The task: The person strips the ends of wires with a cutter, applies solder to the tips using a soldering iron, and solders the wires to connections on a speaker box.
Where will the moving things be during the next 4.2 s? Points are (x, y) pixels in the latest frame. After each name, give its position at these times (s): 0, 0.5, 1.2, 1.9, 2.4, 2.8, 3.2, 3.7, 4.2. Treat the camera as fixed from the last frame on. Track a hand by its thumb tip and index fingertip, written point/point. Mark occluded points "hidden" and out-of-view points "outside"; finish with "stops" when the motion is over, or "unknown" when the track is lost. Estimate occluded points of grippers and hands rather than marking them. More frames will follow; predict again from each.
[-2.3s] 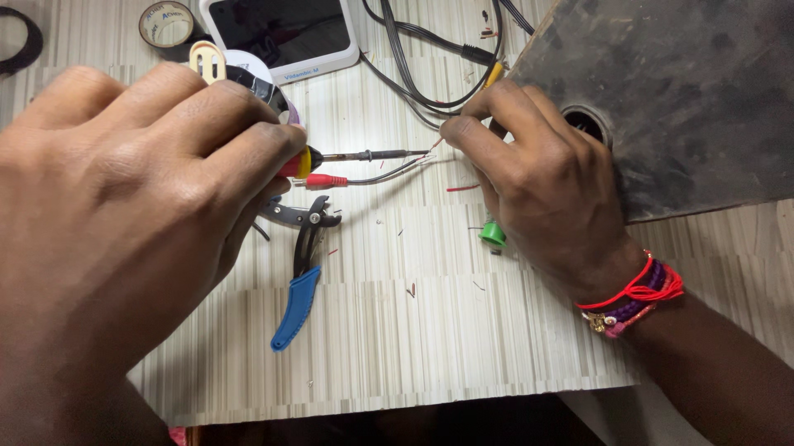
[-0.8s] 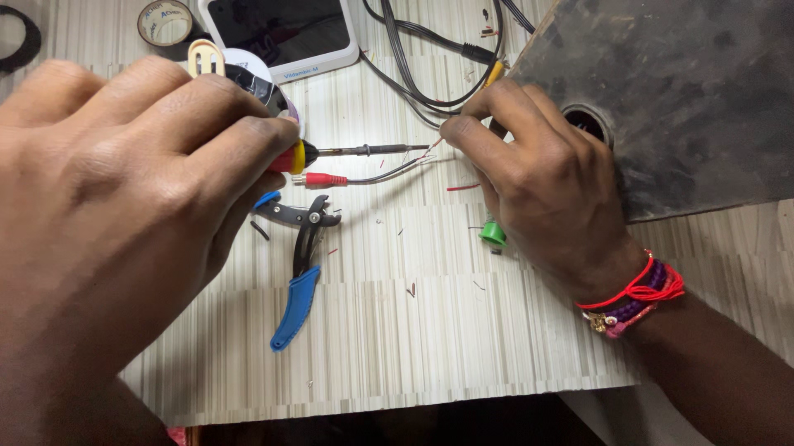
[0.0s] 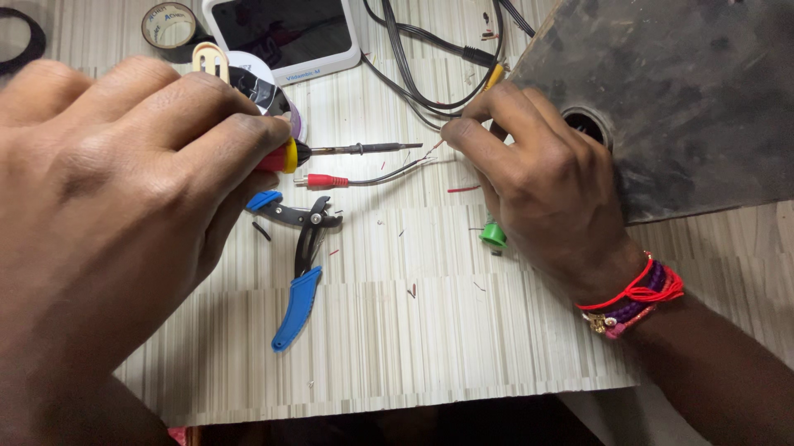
soldering iron with red and yellow handle: (295, 155) (292, 154) (291, 153) (290, 152) (290, 152) (289, 152) (289, 151) (287, 150) (276, 148)
left hand: (281, 154)/(265, 131) (279, 154)/(259, 131) (277, 154)/(247, 136) (276, 152)/(240, 136) (276, 154)/(242, 136) (274, 155)/(245, 135) (273, 159)/(250, 133) (271, 157)/(245, 131) (254, 157)/(223, 137)
right hand: (467, 134)/(455, 128) (468, 137)/(456, 131) (466, 140)/(457, 130) (465, 141)/(457, 131) (465, 141)/(454, 131) (465, 142)/(454, 131) (465, 141)/(454, 132) (467, 142)/(456, 133) (458, 168)/(459, 139)

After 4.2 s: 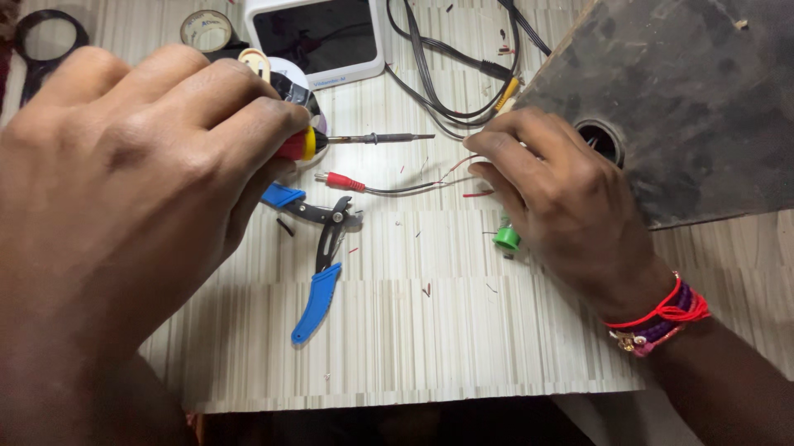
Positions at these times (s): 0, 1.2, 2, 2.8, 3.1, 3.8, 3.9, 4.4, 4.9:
soldering iron with red and yellow handle: (313, 142) (252, 96) (251, 88) (328, 156) (331, 150) stops
thin red speaker lead wire: (466, 160) (455, 174) (465, 166) (473, 169) (480, 164) (478, 159) stops
left hand: (292, 151)/(265, 130) (195, 91)/(182, 106) (202, 103)/(192, 77) (286, 149)/(281, 148) (268, 140)/(285, 134) (291, 140)/(300, 123) (300, 141)/(305, 126) (298, 142)/(310, 128) (290, 154)/(309, 121)
right hand: (476, 172)/(479, 144) (443, 153)/(439, 151) (476, 154)/(485, 151) (483, 193)/(498, 174) (494, 190)/(506, 176) (486, 189)/(503, 175) (485, 190)/(501, 176) (484, 184)/(499, 173) (484, 178)/(498, 170)

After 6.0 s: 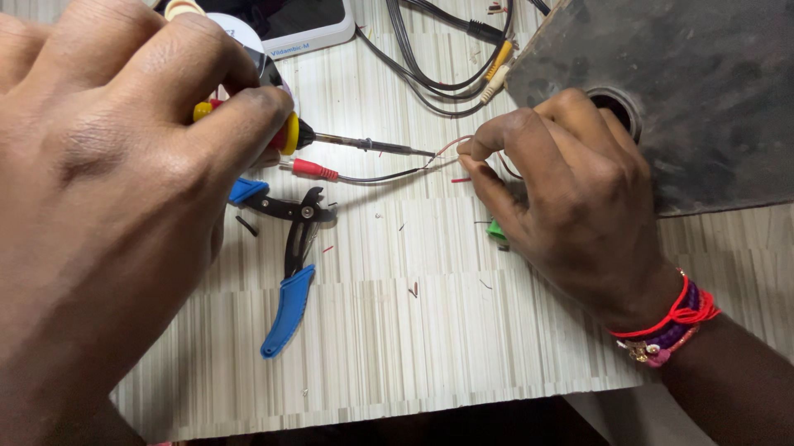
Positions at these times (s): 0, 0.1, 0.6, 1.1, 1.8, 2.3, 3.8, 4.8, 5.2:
soldering iron with red and yellow handle: (295, 134) (296, 134) (297, 134) (296, 135) (248, 127) (237, 114) (271, 118) (288, 125) (292, 124)
thin red speaker lead wire: (460, 139) (460, 138) (460, 137) (460, 137) (468, 147) (470, 153) (465, 123) stops
left hand: (231, 134)/(258, 101) (229, 136)/(260, 103) (222, 136)/(260, 99) (218, 142)/(257, 97) (225, 116)/(228, 91) (201, 108)/(216, 81) (206, 107)/(228, 76) (225, 124)/(248, 93) (233, 124)/(252, 90)
right hand: (465, 158)/(483, 150) (466, 157)/(484, 149) (466, 160)/(486, 151) (465, 159)/(485, 150) (476, 173)/(493, 162) (480, 179)/(500, 166) (488, 149)/(509, 146) stops

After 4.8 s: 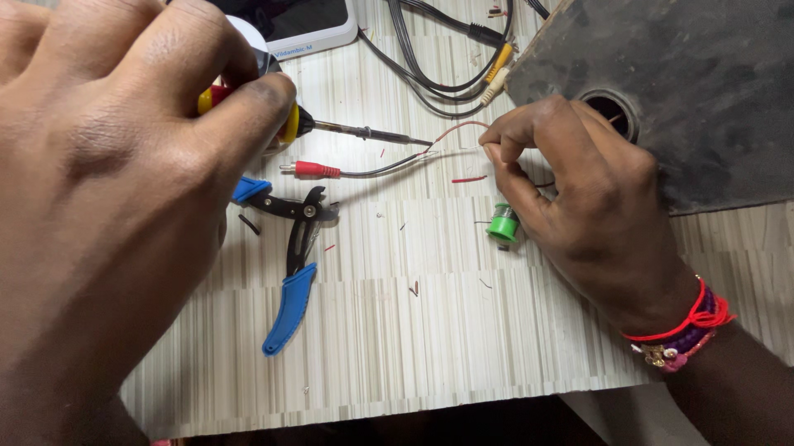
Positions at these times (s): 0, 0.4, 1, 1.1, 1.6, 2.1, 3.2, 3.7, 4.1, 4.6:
soldering iron with red and yellow handle: (295, 121) (300, 121) (298, 125) (298, 125) (292, 119) (299, 120) (303, 122) (285, 118) (265, 113) (264, 107)
left hand: (234, 119)/(257, 89) (242, 120)/(261, 86) (241, 124)/(264, 90) (235, 123)/(262, 90) (211, 128)/(245, 80) (234, 119)/(263, 78) (235, 112)/(265, 80) (222, 107)/(254, 73) (237, 86)/(249, 66) (235, 92)/(250, 69)

